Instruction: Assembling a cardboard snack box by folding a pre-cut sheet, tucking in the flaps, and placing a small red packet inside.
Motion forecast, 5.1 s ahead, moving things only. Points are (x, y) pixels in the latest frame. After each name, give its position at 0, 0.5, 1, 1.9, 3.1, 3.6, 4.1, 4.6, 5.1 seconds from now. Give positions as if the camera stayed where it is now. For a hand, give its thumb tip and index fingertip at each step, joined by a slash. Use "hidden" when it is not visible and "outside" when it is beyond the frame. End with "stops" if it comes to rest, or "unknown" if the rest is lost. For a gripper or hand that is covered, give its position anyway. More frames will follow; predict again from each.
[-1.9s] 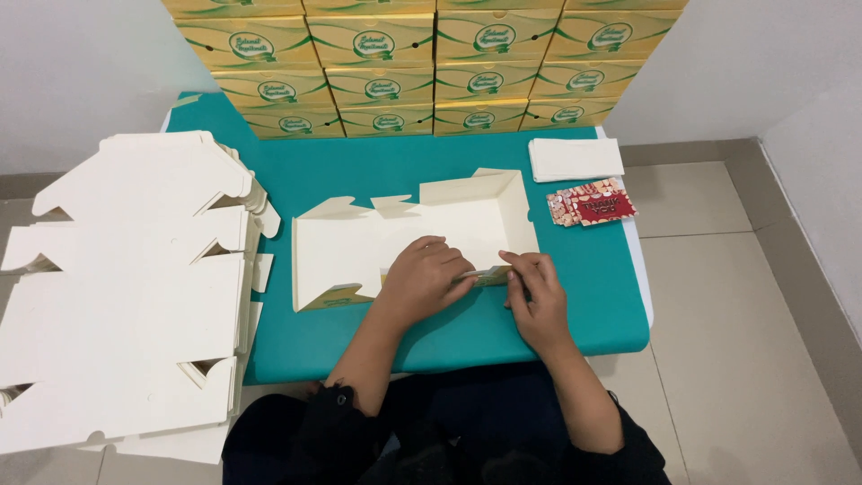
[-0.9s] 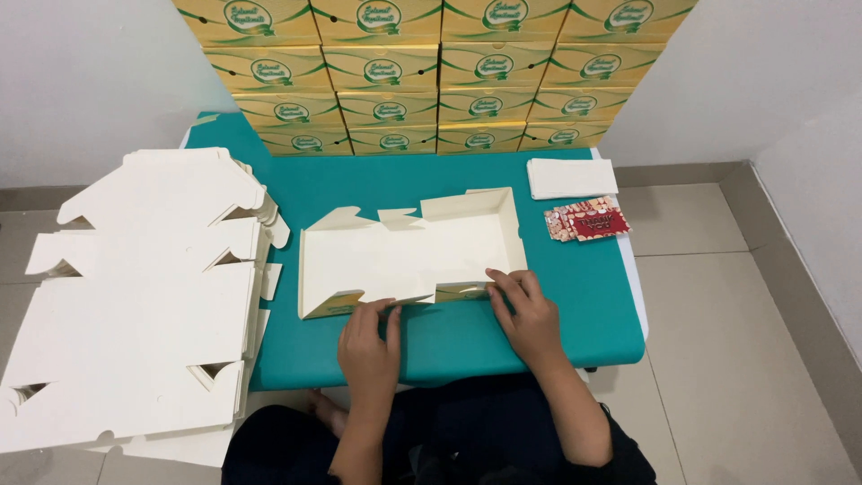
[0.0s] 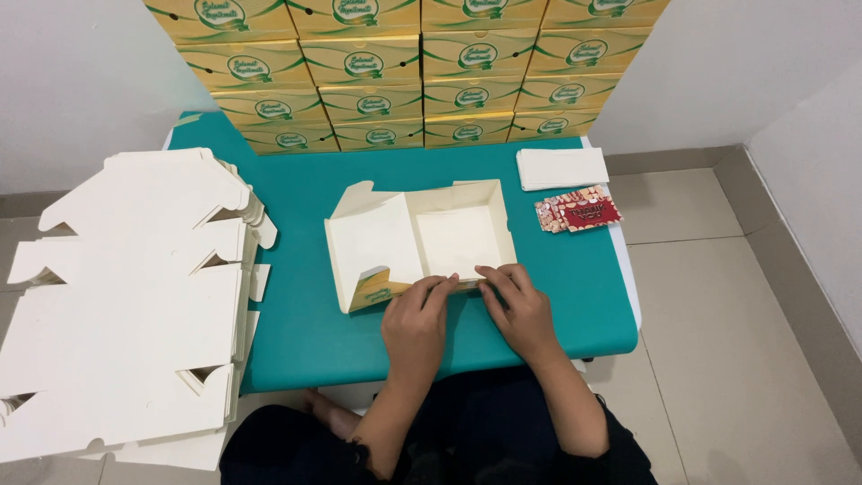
yellow and white cardboard snack box: (438, 240) (432, 239) (441, 256) (424, 230) (451, 226) (448, 226) (451, 227) (453, 228) (445, 229)
left hand: (443, 289)/(456, 277) (445, 289)/(448, 287) (421, 292)/(411, 285) (414, 304)/(410, 300) (430, 286)/(423, 280) (412, 276)/(405, 274) (417, 279)/(413, 278) (430, 283)/(422, 285) (389, 258)/(386, 244)
right hand: (482, 283)/(475, 270) (523, 275)/(512, 253) (559, 263)/(540, 241) (449, 284)/(438, 284) (449, 281)/(433, 266) (443, 287)/(431, 268) (446, 288)/(433, 271) (446, 289)/(433, 271) (458, 278)/(457, 285)

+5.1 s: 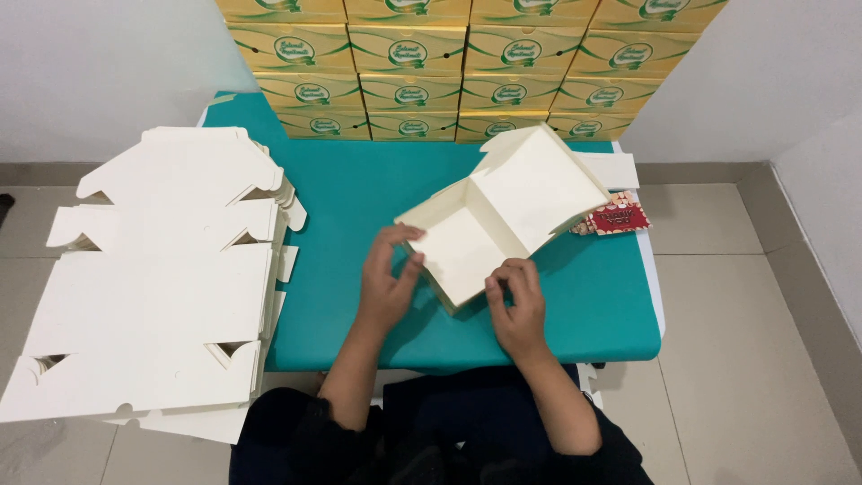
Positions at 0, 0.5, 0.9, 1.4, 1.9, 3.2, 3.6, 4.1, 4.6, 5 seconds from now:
yellow and white cardboard snack box: (482, 226) (472, 237) (450, 234) (435, 230) (430, 229) (451, 230) (445, 232) (418, 232) (422, 228) (445, 233)
white folded napkin: (610, 170) (610, 170) (610, 170) (621, 154) (627, 151) (432, 255) (438, 255) (452, 256) stops
red thank-you packet: (618, 218) (618, 218) (618, 218) (618, 218) (618, 218) (618, 218) (618, 218) (599, 216) (609, 212) (514, 243)
left hand: (426, 251)/(422, 237) (420, 227)/(426, 203) (403, 223)/(410, 196) (388, 223)/(394, 196) (383, 222)/(387, 196) (396, 222)/(409, 197) (395, 224)/(405, 199) (372, 225)/(377, 198) (377, 221)/(382, 196) (394, 228)/(398, 199)
right hand: (490, 276)/(488, 282) (527, 249)/(517, 227) (578, 192)/(581, 183) (566, 178)/(569, 166) (580, 170)/(578, 153) (449, 266)/(449, 258) (469, 253)/(459, 243) (612, 237)/(601, 222) (616, 230)/(608, 219) (526, 256)/(520, 248)

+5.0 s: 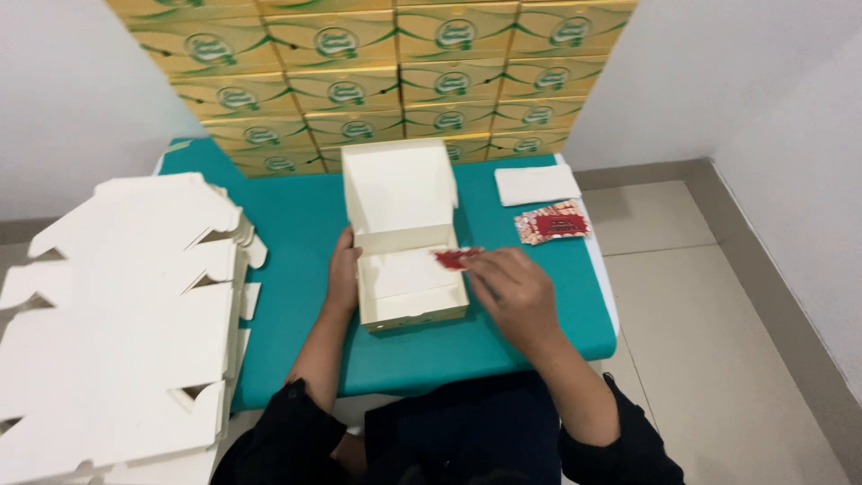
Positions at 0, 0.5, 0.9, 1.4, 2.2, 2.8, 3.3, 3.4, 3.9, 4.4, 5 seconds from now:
yellow and white cardboard snack box: (407, 252) (412, 253) (410, 257) (413, 274) stops
red thank-you packet: (459, 257) (403, 300) stops
left hand: (355, 252)/(358, 223) (356, 247)/(363, 220) (322, 211)/(343, 217) (365, 266)/(351, 260) (362, 267)/(350, 262) (361, 265)/(352, 262) (361, 266)/(352, 261) (362, 265)/(353, 261) (359, 268)/(350, 264) (363, 274)/(350, 238) (361, 274)/(358, 233)
right hand: (472, 269)/(464, 262) (415, 274)/(412, 276) (479, 177)/(468, 178) (463, 263)/(464, 219) (467, 262)/(464, 220) (469, 266)/(467, 224) (471, 267)/(473, 226) (473, 267)/(474, 226) (462, 271)/(463, 225) (459, 274)/(459, 230) (458, 272)/(454, 237)

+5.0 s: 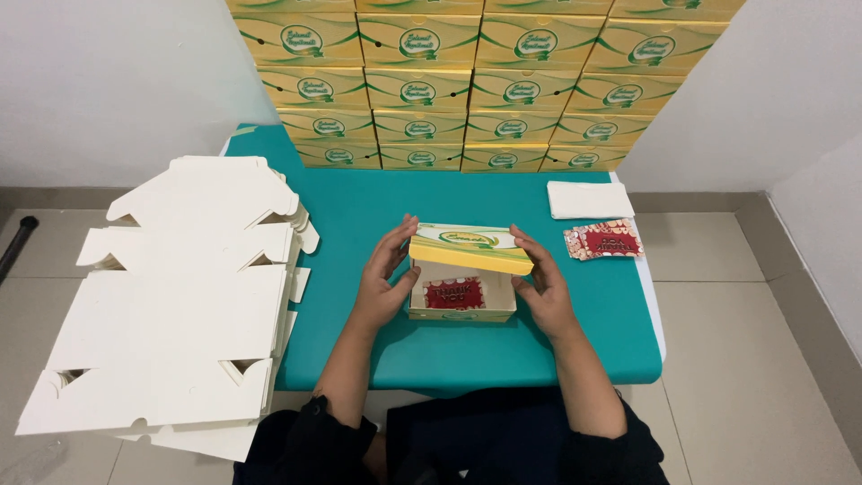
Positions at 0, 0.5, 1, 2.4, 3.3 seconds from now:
yellow and white cardboard snack box: (465, 272) (472, 264) (473, 259) stops
left hand: (416, 267)/(419, 226) (406, 272)/(434, 235) (428, 282)/(436, 263) (432, 293)/(431, 287) (448, 299)/(423, 276)
right hand: (509, 276)/(510, 241) (517, 272)/(515, 239) (521, 286)/(516, 267) (535, 278)/(528, 262) (535, 291)/(536, 274)

